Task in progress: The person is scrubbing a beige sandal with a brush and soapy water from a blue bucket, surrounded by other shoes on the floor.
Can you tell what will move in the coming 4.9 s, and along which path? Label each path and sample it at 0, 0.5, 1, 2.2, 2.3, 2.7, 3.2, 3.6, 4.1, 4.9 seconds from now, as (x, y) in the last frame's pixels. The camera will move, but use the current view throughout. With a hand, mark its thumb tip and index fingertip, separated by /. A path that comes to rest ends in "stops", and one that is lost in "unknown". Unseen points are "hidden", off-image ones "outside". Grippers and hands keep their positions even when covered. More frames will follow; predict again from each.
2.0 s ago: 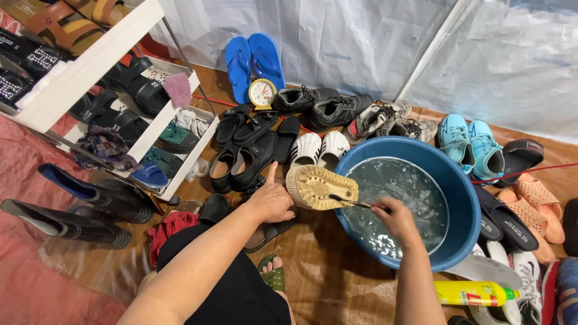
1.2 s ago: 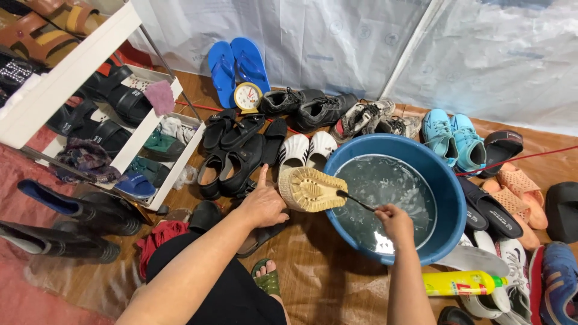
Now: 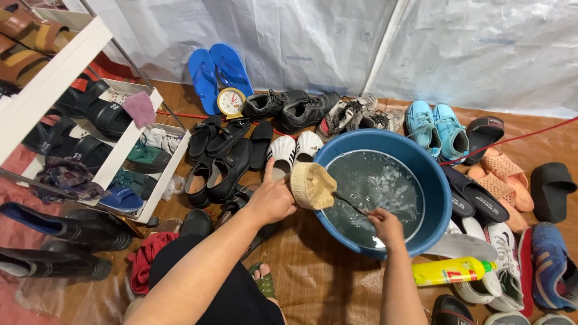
beige sandal: (312, 186) (311, 184) (305, 183) stops
black toothbrush: (351, 205) (354, 200) (367, 216) (334, 192) (351, 199) (349, 196) (369, 228) (328, 189) (336, 195) (350, 197)
left hand: (292, 206)/(292, 196) (294, 207)/(292, 199) (286, 209)/(287, 188) (279, 213)/(277, 200) (277, 212)/(273, 202) (279, 211)/(276, 201) (277, 210)/(275, 197) (281, 211)/(276, 201) stops
right hand: (367, 219)/(368, 215) (373, 209)/(371, 207) (382, 223)/(379, 220) (347, 203)/(350, 201) (364, 209)/(368, 207) (365, 203)/(366, 203) (388, 229)/(385, 230) (347, 198)/(347, 195) (354, 203)/(356, 200) (366, 206)/(369, 206)

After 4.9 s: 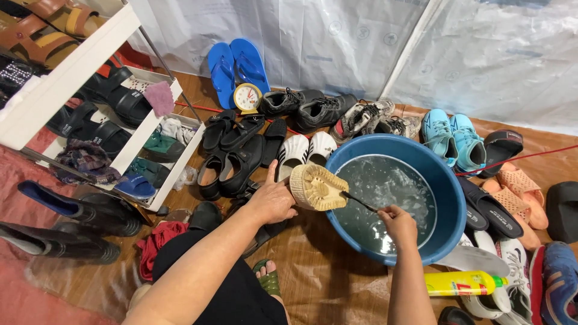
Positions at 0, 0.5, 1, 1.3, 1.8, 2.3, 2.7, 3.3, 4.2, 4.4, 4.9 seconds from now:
black toothbrush: (363, 204) (373, 227) (340, 187) (357, 191) (335, 199) (328, 193) (334, 187) (333, 188) (370, 234) (373, 196) (337, 195)
right hand: (379, 215)/(382, 214) (389, 237)/(390, 234) (355, 196)/(359, 192) (373, 203)/(375, 204) (346, 213)/(346, 215) (339, 207)/(339, 210) (347, 204)/(348, 204) (345, 202)/(345, 205) (388, 238)/(387, 239) (388, 212)/(388, 212) (352, 210)/(350, 211)

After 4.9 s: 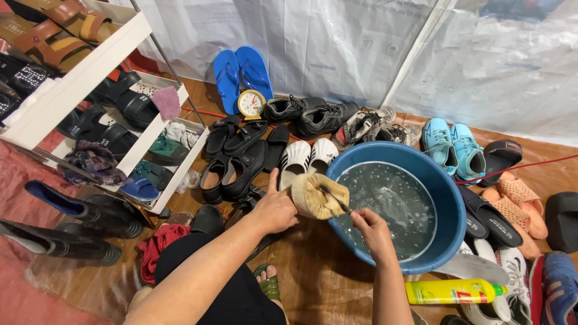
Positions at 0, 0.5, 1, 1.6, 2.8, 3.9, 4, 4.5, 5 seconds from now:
black toothbrush: (339, 200) (339, 201) (341, 204) (344, 207) (350, 200) (332, 192) (352, 206) (375, 211) (348, 203)
right hand: (353, 215)/(351, 216) (353, 215)/(352, 219) (355, 218)/(354, 222) (357, 220)/(358, 223) (359, 218)/(357, 218) (344, 213)/(342, 215) (359, 221)/(362, 222) (391, 230)/(392, 229) (358, 219)/(357, 223)

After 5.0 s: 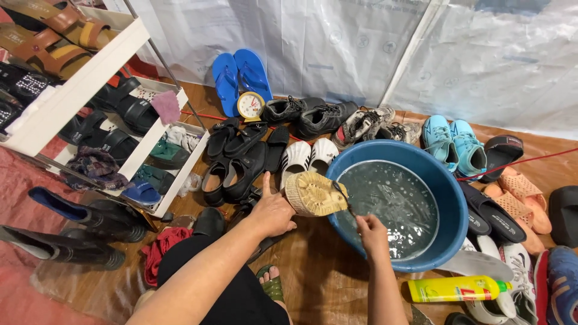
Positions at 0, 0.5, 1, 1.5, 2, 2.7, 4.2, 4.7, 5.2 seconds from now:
black toothbrush: (349, 202) (353, 205) (362, 211) (384, 236) (345, 200) (377, 212) (342, 205) (341, 209) (355, 213)
left hand: (295, 227)/(293, 208) (297, 227)/(291, 212) (296, 227)/(296, 209) (292, 228)/(304, 202) (294, 227)/(300, 209) (293, 225)/(294, 213) (295, 220)/(299, 207) (293, 216)/(297, 203) (294, 222)/(294, 212)
right hand: (358, 218)/(358, 222) (363, 222)/(363, 226) (374, 222)/(380, 225) (405, 244)/(398, 243) (359, 207)/(361, 202) (392, 221)/(396, 220) (366, 217)/(369, 217) (360, 219)/(361, 215) (371, 220)/(372, 218)

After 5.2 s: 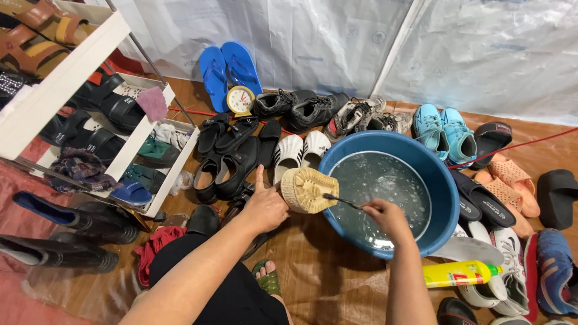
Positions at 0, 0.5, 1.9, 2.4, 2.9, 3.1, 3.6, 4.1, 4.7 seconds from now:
black toothbrush: (348, 203) (369, 209) (357, 198) (358, 200) (349, 202) (336, 201) (335, 194) (334, 187) (327, 187)
left hand: (287, 214)/(287, 204) (288, 214)/(286, 204) (286, 214)/(288, 199) (286, 212)/(285, 201) (284, 213)/(286, 198) (285, 213)/(289, 196) (290, 212)/(293, 199) (290, 214)/(295, 195) (288, 208)/(290, 197)
right hand: (364, 209)/(365, 207) (387, 218)/(391, 217) (373, 208)/(378, 205) (380, 214)/(382, 212) (366, 210)/(369, 206) (351, 205)/(352, 199) (400, 230)/(401, 231) (353, 196)/(354, 190) (341, 196)/(341, 191)

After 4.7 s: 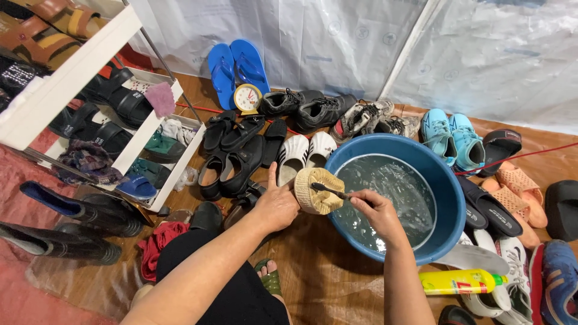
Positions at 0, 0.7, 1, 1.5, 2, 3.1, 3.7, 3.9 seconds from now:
black toothbrush: (335, 192) (374, 207) (370, 216) (338, 197) (345, 196) (386, 234) (344, 201) (343, 187)
right hand: (350, 201)/(349, 197) (390, 220)/(393, 218) (387, 222)/(391, 222) (355, 200)/(357, 195) (360, 202)/(362, 200) (408, 234)/(406, 238) (365, 207)/(367, 207) (360, 195)/(362, 196)

